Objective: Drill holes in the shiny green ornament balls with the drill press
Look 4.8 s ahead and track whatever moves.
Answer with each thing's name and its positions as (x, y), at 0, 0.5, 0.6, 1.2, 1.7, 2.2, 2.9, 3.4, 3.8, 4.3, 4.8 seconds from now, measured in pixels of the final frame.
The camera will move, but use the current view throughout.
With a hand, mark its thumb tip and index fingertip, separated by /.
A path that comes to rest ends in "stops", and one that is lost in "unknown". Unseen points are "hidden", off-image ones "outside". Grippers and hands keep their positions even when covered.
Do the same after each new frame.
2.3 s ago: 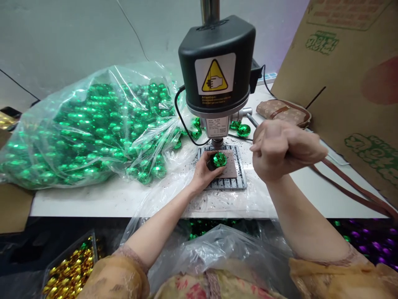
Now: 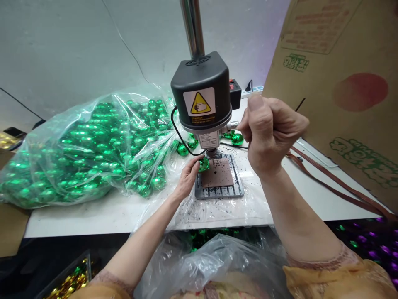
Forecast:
drill press feed lever: (240, 125) (240, 127) (240, 127) (239, 130) (238, 134) (239, 136) (238, 128) (237, 128) (234, 126) (238, 127) (239, 127)
shiny green ball: (203, 164) (211, 165) (213, 165) (214, 168) (213, 168) (213, 168) (207, 174) hidden hidden hidden hidden
shiny green ball: (183, 149) (183, 149) (183, 149) (183, 149) (183, 149) (183, 149) (183, 149) (183, 149) (183, 150) (200, 168) (213, 166)
left hand: (200, 162)/(204, 157) (215, 170)/(209, 155) (216, 173)/(209, 155) (219, 175)/(213, 160) (220, 175)/(214, 160) (220, 175)/(214, 160) (217, 177)/(208, 166) (188, 190)/(191, 186) (189, 154)/(187, 146) (201, 169)/(199, 158) (216, 171)/(210, 159)
right hand: (254, 95)/(240, 132) (253, 98)/(239, 133) (253, 98)/(241, 134) (252, 112)/(243, 143) (249, 132)/(247, 156) (247, 144)/(254, 163) (248, 87)/(240, 126) (253, 88)/(241, 125) (248, 92)/(238, 124) (251, 91)/(243, 130) (252, 93)/(242, 130)

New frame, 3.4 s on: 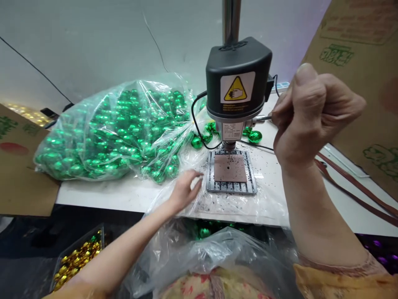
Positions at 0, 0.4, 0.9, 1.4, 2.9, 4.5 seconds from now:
drill press feed lever: (271, 117) (269, 114) (275, 115) (276, 115) (269, 129) (269, 111)
shiny green ball: (197, 143) (197, 141) (216, 159) (229, 159) (231, 162) hidden
left hand: (200, 180)/(204, 177) (202, 146)/(201, 138) (215, 161)/(213, 151) (230, 166)/(224, 153) (234, 171)/(228, 155) unknown
right hand: (300, 72)/(276, 114) (296, 76)/(274, 113) (301, 74)/(278, 119) (302, 76)/(277, 119) (269, 138)/(271, 159) (297, 76)/(275, 116)

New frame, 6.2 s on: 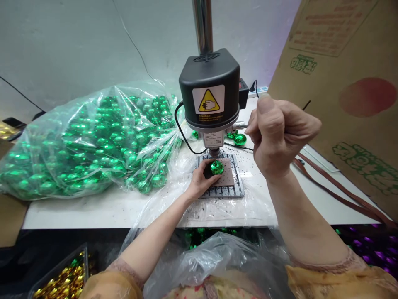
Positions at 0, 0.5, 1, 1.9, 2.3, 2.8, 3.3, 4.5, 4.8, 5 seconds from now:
drill press feed lever: (248, 127) (246, 132) (247, 137) (244, 127) (244, 126) (243, 124) (243, 124) (249, 124) (249, 126) (248, 130)
shiny green ball: (217, 168) (216, 166) (216, 166) (201, 202) hidden hidden hidden hidden hidden hidden
shiny green ball: hidden hidden hidden hidden hidden (175, 143) (180, 151) (214, 166) stops
left hand: (221, 174)/(215, 160) (222, 174)/(215, 160) (222, 175)/(216, 160) (216, 204)/(208, 191) (185, 169)/(188, 167) (180, 147)/(184, 143) (183, 151)/(182, 145) (219, 173)/(214, 159) stops
right hand: (262, 101)/(249, 135) (259, 128)/(250, 154) (251, 144)/(254, 165) (261, 83)/(250, 120) (263, 85)/(248, 121) (263, 88)/(248, 123) (263, 90)/(248, 125) (268, 90)/(251, 128) (263, 97)/(249, 132) (263, 110)/(248, 143)

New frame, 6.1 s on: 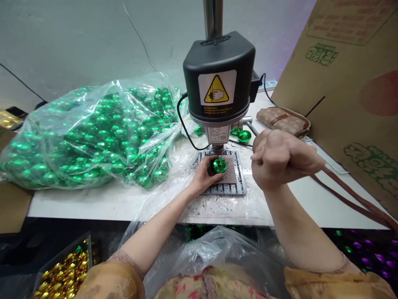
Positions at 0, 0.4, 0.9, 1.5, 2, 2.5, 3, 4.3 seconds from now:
drill press feed lever: (255, 132) (258, 121) (254, 121) (259, 120) (258, 119) (260, 121) (262, 121) (258, 131)
shiny green ball: (220, 165) (212, 211) hidden hidden hidden hidden hidden hidden
shiny green ball: hidden hidden hidden hidden (197, 163) (205, 163) (214, 162) (219, 165)
left hand: (224, 173)/(218, 157) (221, 224)/(213, 201) (181, 152)/(187, 150) (182, 148)/(181, 148) (196, 160)/(195, 152) (207, 161)/(204, 153) (219, 168)/(213, 154) (224, 173)/(220, 157)
right hand: (271, 123)/(260, 154) (283, 71)/(265, 119) (282, 76)/(259, 118) (286, 73)/(262, 120) (289, 73)/(262, 122) (289, 80)/(262, 124) (289, 86)/(263, 128) (268, 135)/(260, 162)

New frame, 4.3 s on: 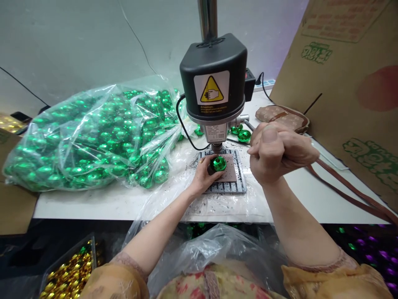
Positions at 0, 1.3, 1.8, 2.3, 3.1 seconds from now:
drill press feed lever: (252, 128) (252, 118) (250, 119) (247, 118) (247, 116)
shiny green ball: (219, 164) (214, 225) hidden hidden hidden
left hand: (224, 171)/(219, 156) (222, 232)/(214, 214) (139, 168)/(123, 169) unknown
right hand: (262, 131)/(256, 158) (277, 67)/(254, 114) (273, 73)/(254, 116) (277, 73)/(255, 114) (278, 76)/(255, 117)

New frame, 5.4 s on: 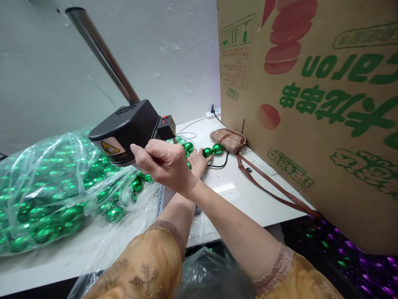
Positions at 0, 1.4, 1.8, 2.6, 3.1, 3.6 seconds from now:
drill press feed lever: (144, 158) (144, 161) (140, 167) (143, 164) (143, 164) (142, 168)
handful of shiny green balls: (206, 153) (214, 233) (124, 197) (138, 196) stops
shiny green ball: (218, 149) (218, 149) (218, 149) hidden hidden (223, 211)
left hand: (212, 155)/(203, 151) (235, 242)/(229, 213) (142, 202)/(136, 191) (170, 223)/(175, 217) unknown
right hand: (131, 149)/(154, 168) (129, 155)/(152, 174) (131, 153)/(144, 175) (129, 153)/(152, 173) (130, 155)/(150, 174) (131, 155)/(148, 176)

